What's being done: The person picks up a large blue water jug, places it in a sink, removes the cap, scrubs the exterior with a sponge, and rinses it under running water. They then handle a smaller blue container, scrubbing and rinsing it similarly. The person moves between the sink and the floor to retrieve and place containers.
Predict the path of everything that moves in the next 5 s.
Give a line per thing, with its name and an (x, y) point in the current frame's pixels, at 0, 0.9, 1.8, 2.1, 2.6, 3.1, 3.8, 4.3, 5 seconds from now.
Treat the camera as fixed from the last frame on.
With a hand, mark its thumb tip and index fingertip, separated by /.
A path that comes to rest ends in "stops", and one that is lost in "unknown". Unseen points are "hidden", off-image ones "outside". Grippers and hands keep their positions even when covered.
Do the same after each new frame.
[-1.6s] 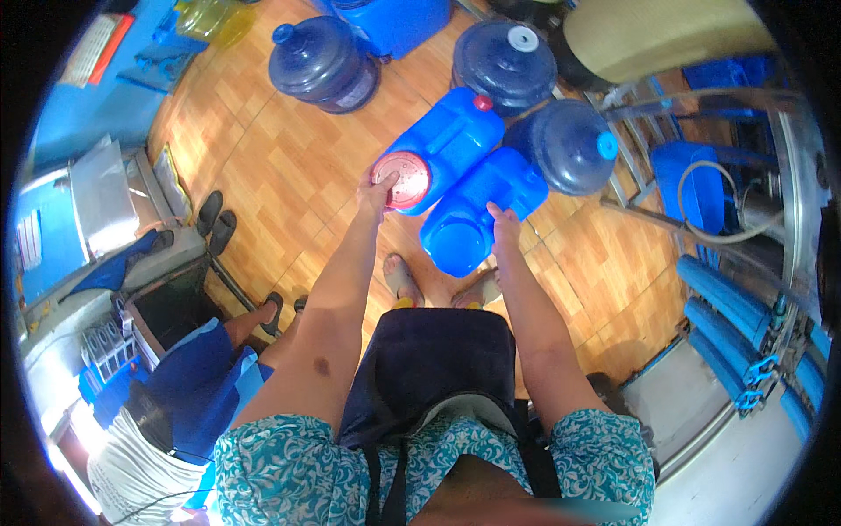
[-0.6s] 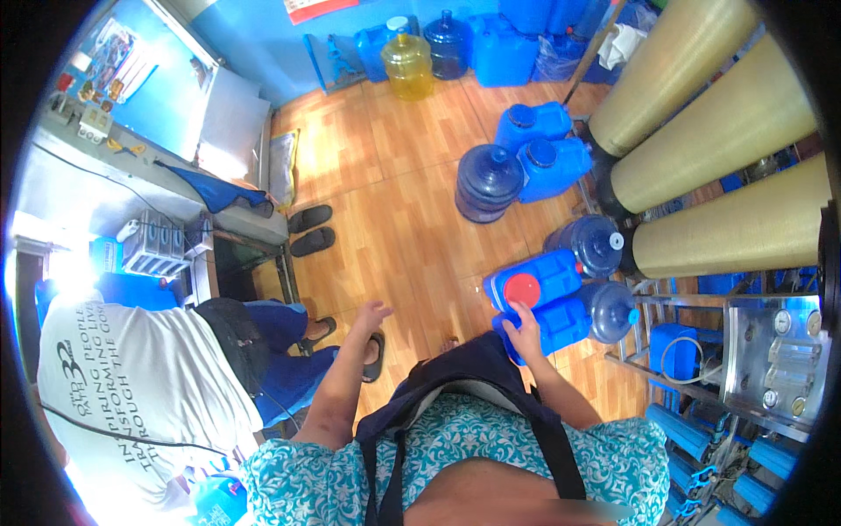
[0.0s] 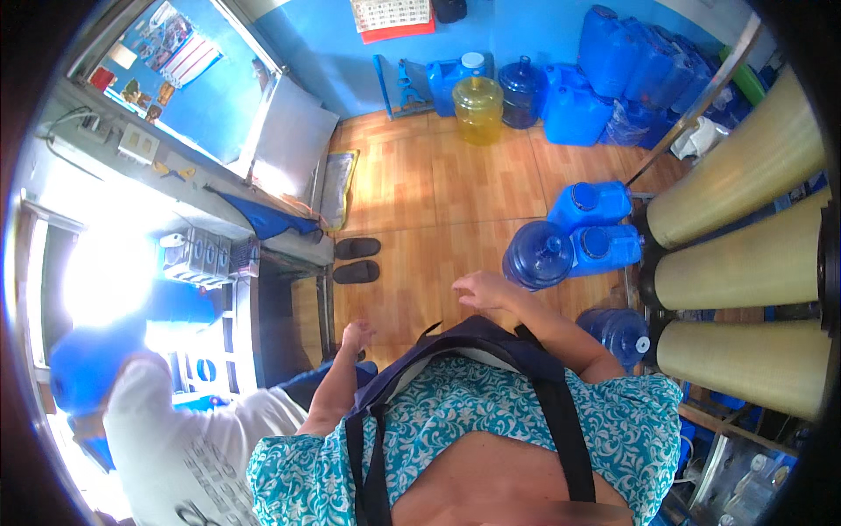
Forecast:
left hand: (376, 327)/(368, 322) (400, 147)/(393, 142) (420, 282)/(425, 293) (426, 300)/(426, 313) (432, 359)/(439, 369) (489, 332)/(503, 339) outside outside outside
right hand: (462, 301)/(454, 286) (503, 144)/(503, 139) (376, 133)/(365, 137) (355, 188)/(346, 195) (347, 305)/(346, 320) (382, 424)/(388, 431) outside outside outside

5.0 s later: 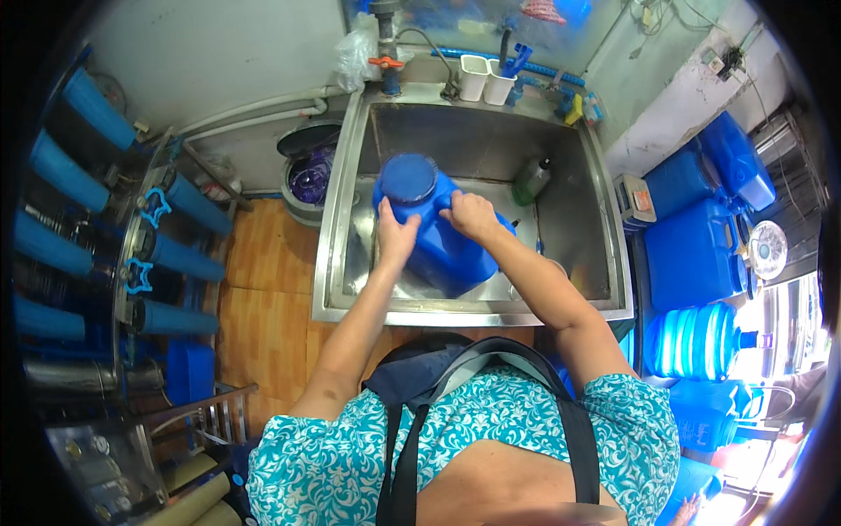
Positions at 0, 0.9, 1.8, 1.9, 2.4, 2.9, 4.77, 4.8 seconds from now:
blue wide-mouth water jug: (439, 234) (459, 211) (453, 215) stops
large dark blue screw cap: (409, 178) (493, 151) (493, 170) (492, 171) (492, 171) (494, 175) (532, 116) (533, 115)
small dark blue spout cap: hidden hidden (399, 212) (412, 205) (409, 212) (440, 159) hidden hidden
left hand: (420, 212)/(383, 198) (422, 223)/(413, 214) (391, 207)/(374, 219) (407, 207)/(390, 198) (405, 227)/(397, 211) (430, 169)/(424, 153) (405, 101)/(398, 84) (395, 99)/(391, 85)
right hand: (441, 214)/(459, 202) (470, 159)/(485, 140) (486, 194)/(471, 165) (487, 194)/(472, 165) (487, 194)/(471, 164) (474, 161)/(478, 157) (545, 124)/(541, 124) (544, 120)/(542, 122)

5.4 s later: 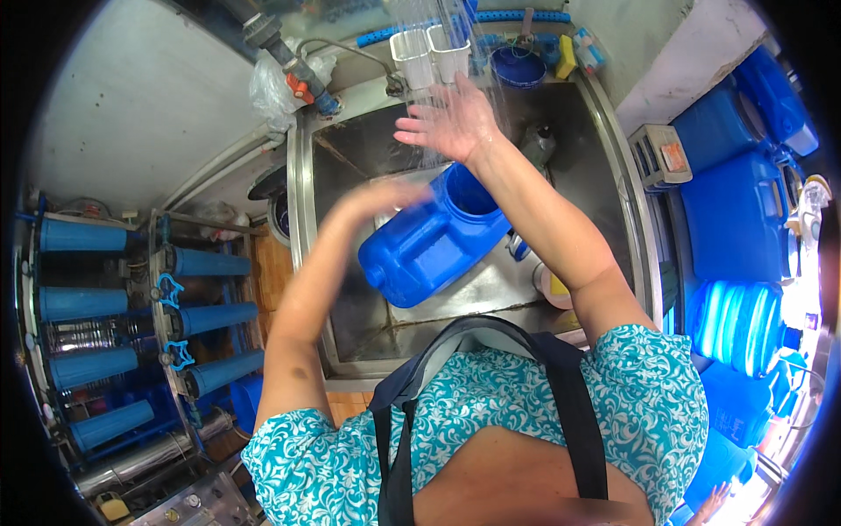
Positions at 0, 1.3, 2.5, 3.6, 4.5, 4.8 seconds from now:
blue wide-mouth water jug: (434, 239) (434, 239) (434, 239) (459, 188) stops
yellow and green sponge: (559, 284) (559, 284) hidden (412, 215) (425, 228) (549, 192)
left hand: (424, 195)/(426, 196) (459, 161)/(455, 166) (311, 79)/(306, 90) (378, 196)/(390, 188) (381, 194)/(384, 191) (423, 183)/(411, 184)
right hand: (454, 71)/(427, 90) (427, 157)/(427, 172) (564, 298)/(557, 290) (434, 246)/(411, 235) (457, 249)/(422, 245) (559, 194)/(558, 176)

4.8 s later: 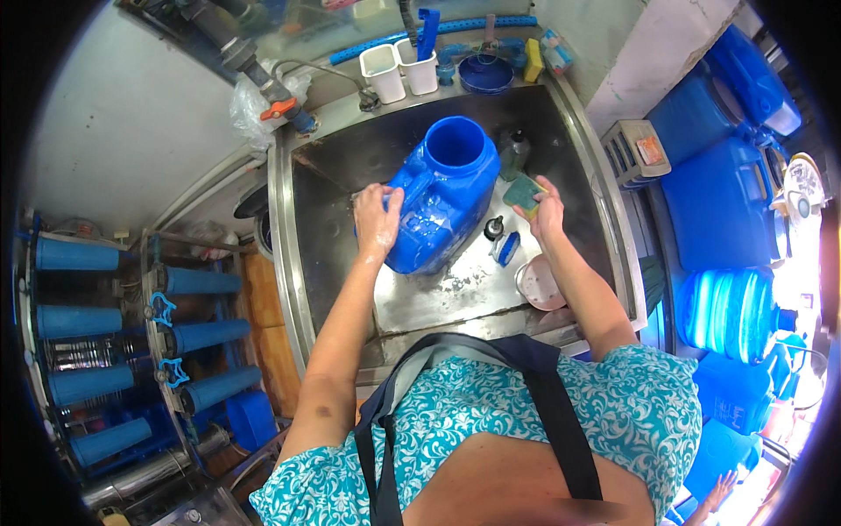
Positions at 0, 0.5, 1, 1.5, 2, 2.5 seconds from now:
yellow and green sponge: (524, 195) (499, 141) (508, 142) (517, 169) (424, 215) (419, 219)
right hand: (535, 195)/(533, 178) (513, 120)/(511, 134) (519, 122)/(517, 131) (525, 146)/(517, 153) (449, 275)/(421, 228) (462, 282)/(424, 238)

